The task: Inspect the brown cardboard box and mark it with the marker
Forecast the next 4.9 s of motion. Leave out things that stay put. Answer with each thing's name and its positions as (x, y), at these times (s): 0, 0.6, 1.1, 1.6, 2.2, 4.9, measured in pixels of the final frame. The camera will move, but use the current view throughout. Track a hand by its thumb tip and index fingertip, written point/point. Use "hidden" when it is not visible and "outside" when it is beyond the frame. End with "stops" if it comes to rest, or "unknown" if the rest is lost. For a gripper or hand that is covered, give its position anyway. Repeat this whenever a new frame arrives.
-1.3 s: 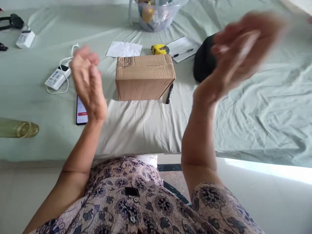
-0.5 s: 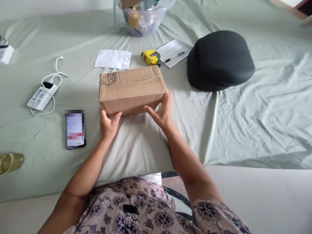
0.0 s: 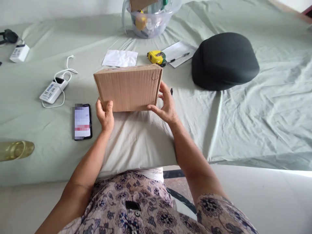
brown cardboard box with scribbles: (129, 88) (141, 93) (134, 96) (142, 91) (132, 89) (131, 89)
left hand: (110, 102)/(105, 97) (118, 109)/(113, 103) (108, 108)/(107, 106) (125, 112)/(112, 103) (122, 107)/(106, 97) (129, 117)/(125, 93)
right hand: (147, 109)/(157, 80) (173, 96)/(168, 85) (156, 109)/(159, 95) (140, 115)/(152, 93) (160, 98)/(167, 78) (141, 103)/(145, 96)

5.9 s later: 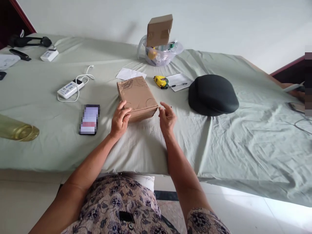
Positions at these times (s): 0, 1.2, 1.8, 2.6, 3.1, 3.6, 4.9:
brown cardboard box with scribbles: (137, 98) (141, 95) (134, 93) (143, 96) (142, 97) (143, 99) (142, 101)
left hand: (129, 115)/(131, 111) (122, 111)/(119, 106) (126, 112)/(118, 106) unknown
right hand: (159, 107)/(157, 105) (141, 119)/(162, 99) (138, 118)/(139, 107) (142, 115)/(147, 107) (165, 106)/(163, 107) unknown

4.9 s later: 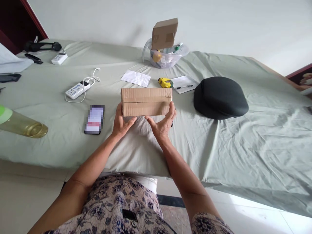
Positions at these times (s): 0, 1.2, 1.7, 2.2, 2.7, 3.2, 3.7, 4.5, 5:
brown cardboard box with scribbles: (146, 102) (144, 103) (143, 106) (136, 105) (138, 102) (140, 103) (139, 102) (142, 101) (144, 102)
left hand: (135, 117)/(125, 103) (134, 117)/(124, 108) (134, 114)/(124, 110) (126, 110)/(118, 99) (138, 121)/(133, 107) (138, 121)/(133, 107) (122, 113)/(123, 102) (115, 108)/(124, 101) (118, 107)/(129, 104)
right hand: (145, 117)/(171, 102) (161, 109)/(165, 108) (147, 114)/(155, 111) (147, 119)/(145, 118) (140, 121)/(137, 119) (161, 109)/(161, 106) (159, 112)/(154, 107) (139, 124)/(160, 104) (136, 126)/(157, 107)

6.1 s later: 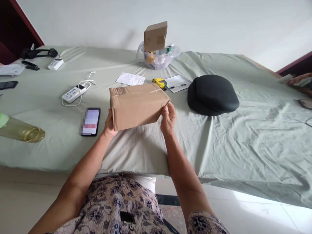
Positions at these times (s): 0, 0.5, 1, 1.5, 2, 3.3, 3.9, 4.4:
brown cardboard box with scribbles: (139, 106) (127, 100) (127, 101) (144, 94) (135, 100) (142, 100) (134, 103) (135, 102)
left hand: (111, 108)/(120, 105) (109, 107)/(115, 106) (110, 107)/(118, 109) (119, 110)/(115, 102) (133, 121)/(124, 103) (130, 119)/(128, 107) (124, 115)/(122, 103) (123, 112)/(126, 105)
right hand: (165, 107)/(161, 101) (154, 111)/(150, 104) (158, 119)/(154, 97) (145, 120)/(166, 100) (136, 126)/(149, 105) (158, 109)/(156, 108) (141, 121)/(143, 115) (142, 119)/(144, 115)

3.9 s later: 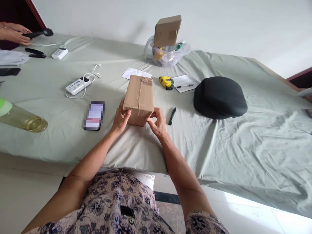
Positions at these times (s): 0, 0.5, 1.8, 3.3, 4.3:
brown cardboard box with scribbles: (139, 99) (139, 99) (141, 97) (143, 96) (144, 96)
black marker: (172, 116) (172, 116) hidden (142, 122) (166, 112)
left hand: (130, 111)/(128, 98) (129, 108)/(131, 100) (136, 116)/(133, 107) (135, 116)/(130, 104) (89, 113)/(85, 114)

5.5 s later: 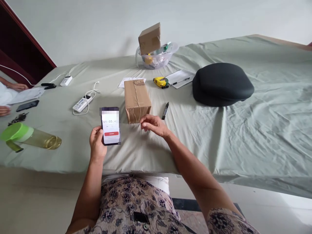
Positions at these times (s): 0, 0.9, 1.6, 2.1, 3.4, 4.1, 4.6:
smartphone with lit screen: (111, 126) (125, 123) (95, 128) stops
left hand: (104, 129)/(101, 128) (117, 127)/(114, 126) (92, 126)/(90, 125) (127, 112)/(120, 100) (125, 114)/(125, 107) (127, 116)/(119, 108) (138, 121)/(135, 110)
right hand: (142, 125)/(140, 125) (142, 141)/(135, 136) (157, 109)/(157, 115) (169, 114)/(168, 111) (152, 115)/(152, 106) (143, 120)/(143, 112) (141, 117)/(138, 115)

